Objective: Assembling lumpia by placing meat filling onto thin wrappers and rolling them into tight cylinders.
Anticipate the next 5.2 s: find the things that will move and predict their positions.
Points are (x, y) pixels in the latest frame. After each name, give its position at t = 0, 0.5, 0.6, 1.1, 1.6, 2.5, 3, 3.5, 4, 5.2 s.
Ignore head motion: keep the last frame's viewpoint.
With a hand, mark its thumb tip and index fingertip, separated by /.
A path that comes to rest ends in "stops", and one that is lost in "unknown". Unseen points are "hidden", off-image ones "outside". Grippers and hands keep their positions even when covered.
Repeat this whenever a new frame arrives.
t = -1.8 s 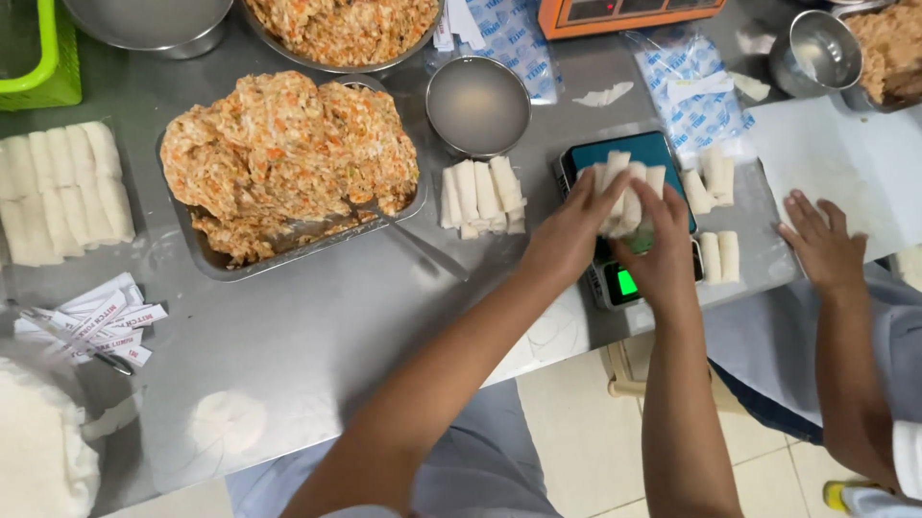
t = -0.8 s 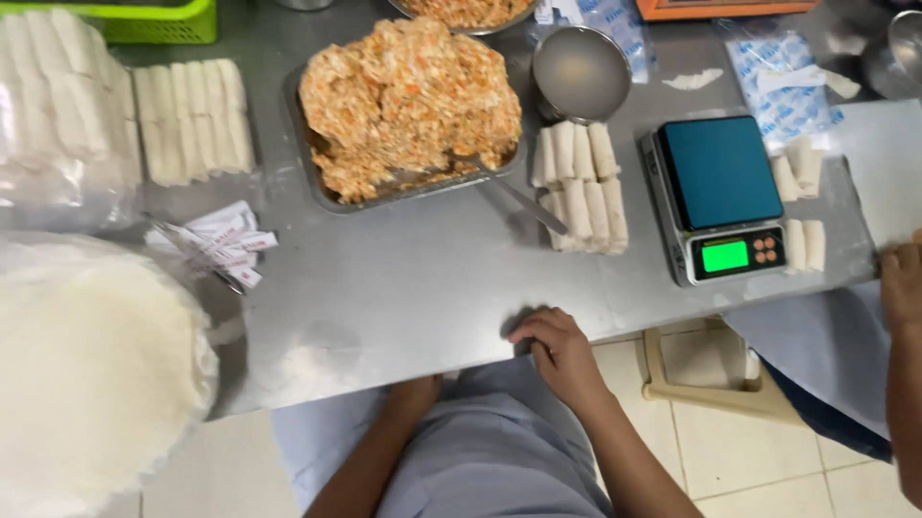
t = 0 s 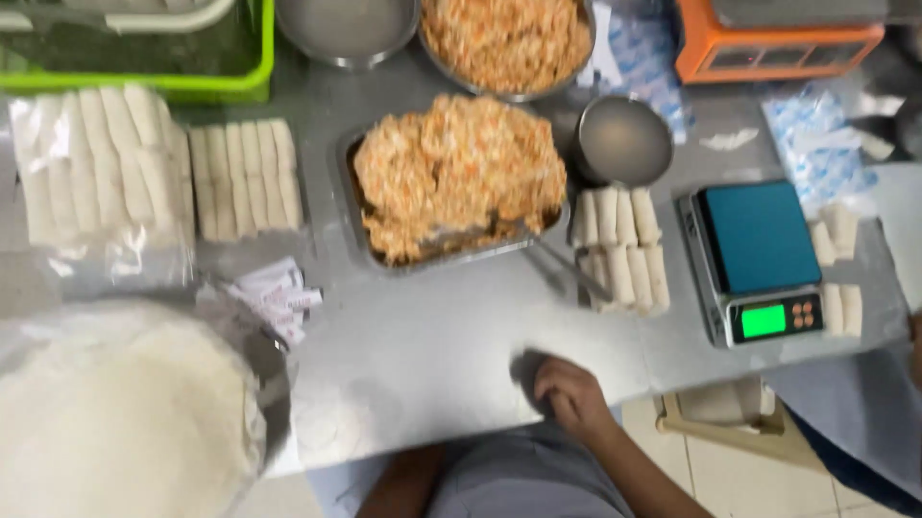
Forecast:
thin stack of wrappers: hidden hidden hidden hidden (327, 453) (443, 350) (443, 347) (448, 344) (435, 347) (471, 378)
left hand: (493, 398)/(499, 401) (263, 489)/(199, 477) (230, 451)/(207, 455) (262, 434)/(202, 427) (213, 470)/(235, 451) (493, 407)/(504, 411) (497, 406)/(502, 388) (501, 394)/(507, 370) (459, 373)/(481, 366) (480, 349)/(473, 347)
right hand: (557, 383)/(540, 399) (538, 397)/(515, 407) (537, 399)/(515, 410) (539, 398)/(516, 405) (531, 405)/(490, 387) (506, 414)/(512, 365) (506, 407)/(512, 368) (507, 395)/(515, 364) (517, 397)/(521, 370) (514, 354)/(516, 342)

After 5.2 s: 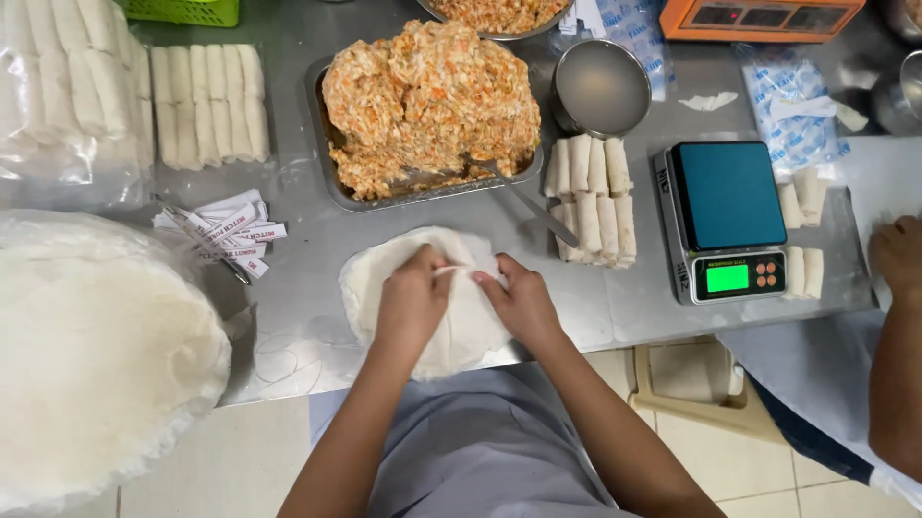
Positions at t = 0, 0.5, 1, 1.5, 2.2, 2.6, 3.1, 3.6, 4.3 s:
metal fork: (527, 200) (527, 200) (527, 200) (527, 200) (527, 200) (487, 172) (420, 178) (457, 279) (460, 273)
thin stack of wrappers: (439, 302) (440, 299) (481, 323) (402, 274) hidden hidden hidden hidden hidden
single lumpia wrapper: hidden hidden (336, 342) (317, 424) (400, 271) stops
left hand: (448, 272)/(442, 271) (406, 264)/(403, 258) (253, 322)/(267, 307) (342, 454)/(366, 441) (369, 271)/(353, 261) (346, 222)/(339, 214) (345, 208)/(328, 188) (415, 353)/(408, 329) (414, 340)/(409, 340)
right hand: (483, 279)/(486, 269) (488, 262)/(470, 250) (544, 264)/(539, 276) (365, 280)/(374, 302) (567, 240)/(569, 211) (546, 213)/(518, 184) (472, 183)/(434, 177) (513, 296)/(486, 281) (511, 295)/(461, 267)

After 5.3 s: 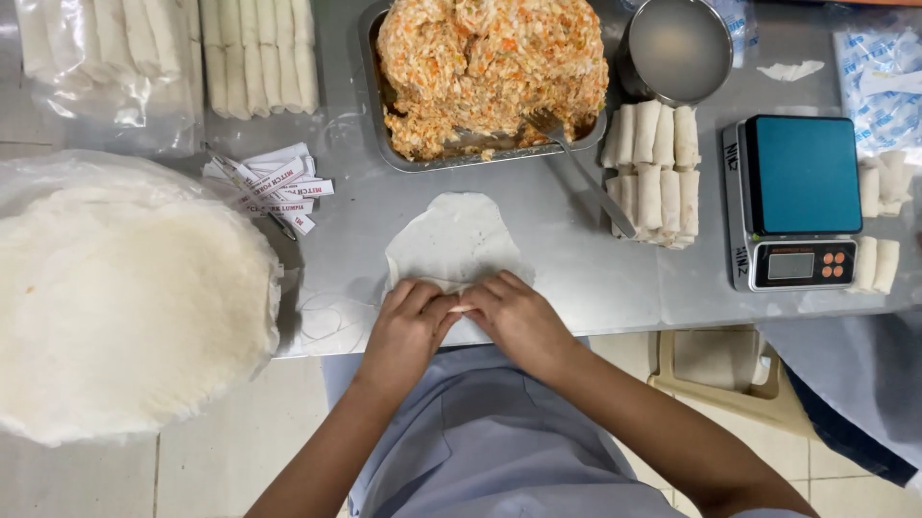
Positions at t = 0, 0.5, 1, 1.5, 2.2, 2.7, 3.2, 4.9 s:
single lumpia wrapper: (457, 259) (450, 249) (476, 244) (469, 245) (470, 281) (469, 272) (469, 256) (665, 267)
left hand: (462, 313)/(455, 304) (395, 297)/(409, 280) (479, 279)/(494, 278) (482, 311)/(481, 278) (480, 334)/(484, 322) (465, 310)/(464, 303) (469, 277)/(462, 274) (99, 286)/(85, 293)
right hand: (464, 308)/(462, 305) (435, 290)/(426, 274) (513, 282)/(514, 276) (655, 125)/(669, 77) (480, 329)/(447, 264) (483, 306)/(479, 296) (474, 284)/(473, 271) (642, 285)/(629, 269)

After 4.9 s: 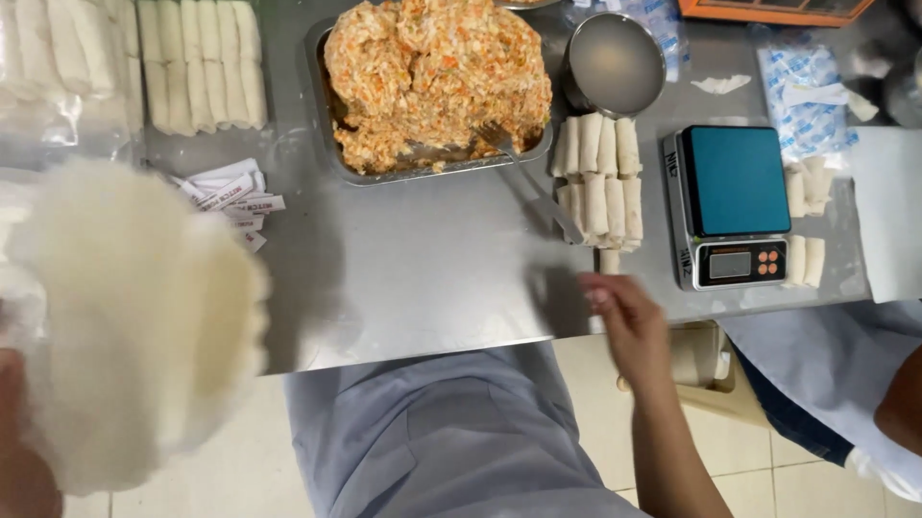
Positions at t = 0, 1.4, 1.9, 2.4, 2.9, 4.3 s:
thin stack of wrappers: (144, 324) (418, 293) (415, 280) (414, 286) (386, 290) (397, 292)
right hand: (591, 295)/(579, 280) (519, 320)/(502, 296) (496, 325)/(498, 289) (500, 323)/(502, 290) (511, 324)/(490, 310) (473, 320)/(461, 302)

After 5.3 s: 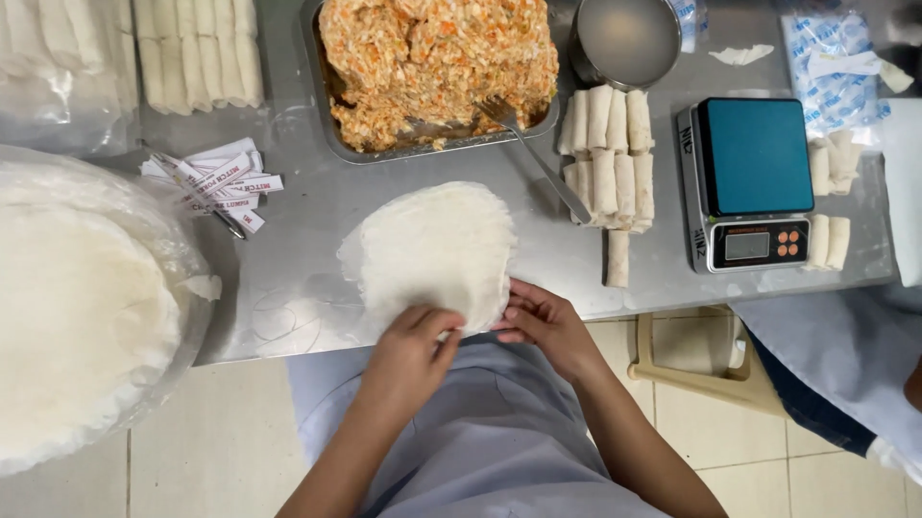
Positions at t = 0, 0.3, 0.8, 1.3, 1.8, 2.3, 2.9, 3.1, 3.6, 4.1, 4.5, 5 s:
thin stack of wrappers: (431, 259) (433, 256) (438, 259) (440, 259) (439, 259) (440, 259) (449, 263) (451, 266) (452, 263) stops
left hand: (457, 338)/(457, 325) (484, 314)/(487, 310) (501, 315)/(498, 304) (493, 302)/(493, 298) (488, 298)/(496, 297) (477, 300)/(485, 288) (508, 305)/(494, 273) (497, 289)/(490, 286) (506, 284)/(504, 289) (511, 282)/(516, 283) (523, 279)/(534, 269) (518, 270)/(517, 265)
right hand: (510, 311)/(502, 281) (509, 309)/(505, 275) (504, 311)/(508, 280) (509, 300)/(508, 268) (503, 307)/(512, 269) (512, 302)/(521, 287) (511, 293)/(510, 281) (521, 292)/(520, 279) (528, 304)/(526, 291) (523, 295)/(517, 285) (529, 295)/(527, 282) (533, 310)/(532, 289)

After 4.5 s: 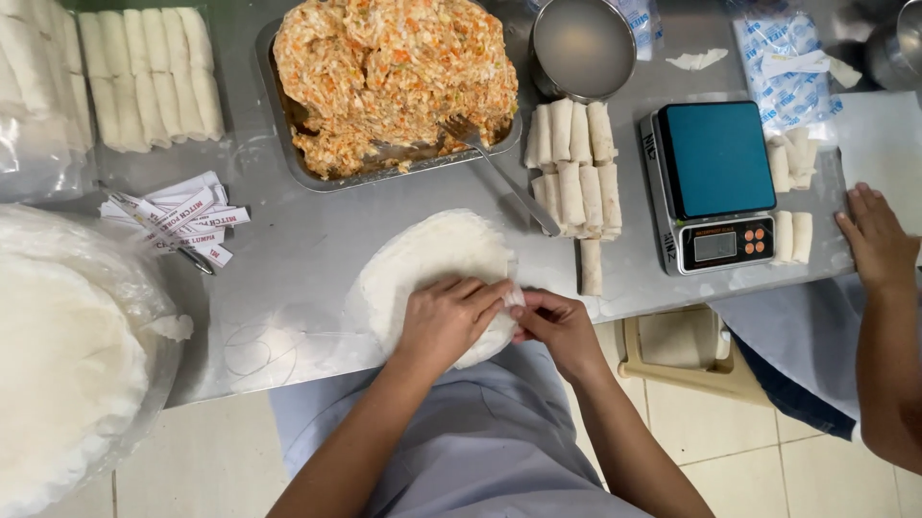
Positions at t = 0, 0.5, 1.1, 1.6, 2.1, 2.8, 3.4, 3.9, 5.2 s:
thin stack of wrappers: (436, 283) (437, 284) (439, 283) (437, 283) (435, 285) (421, 292) (447, 297) (466, 307) (447, 295)
left hand: (499, 298)/(509, 287) (494, 288)/(494, 283) (486, 284)/(475, 288) (484, 297)/(488, 261) (470, 285)/(478, 273) (467, 267)/(473, 230) (444, 274)/(455, 247) (451, 256)/(440, 271) (401, 285)/(392, 246)
right hand: (506, 312)/(504, 299) (512, 326)/(510, 305) (519, 322)/(512, 308) (507, 300)/(508, 293) (502, 294)/(504, 284) (494, 320)/(491, 290) (497, 279)/(475, 257) (507, 286)/(486, 256) (499, 262)/(492, 263)

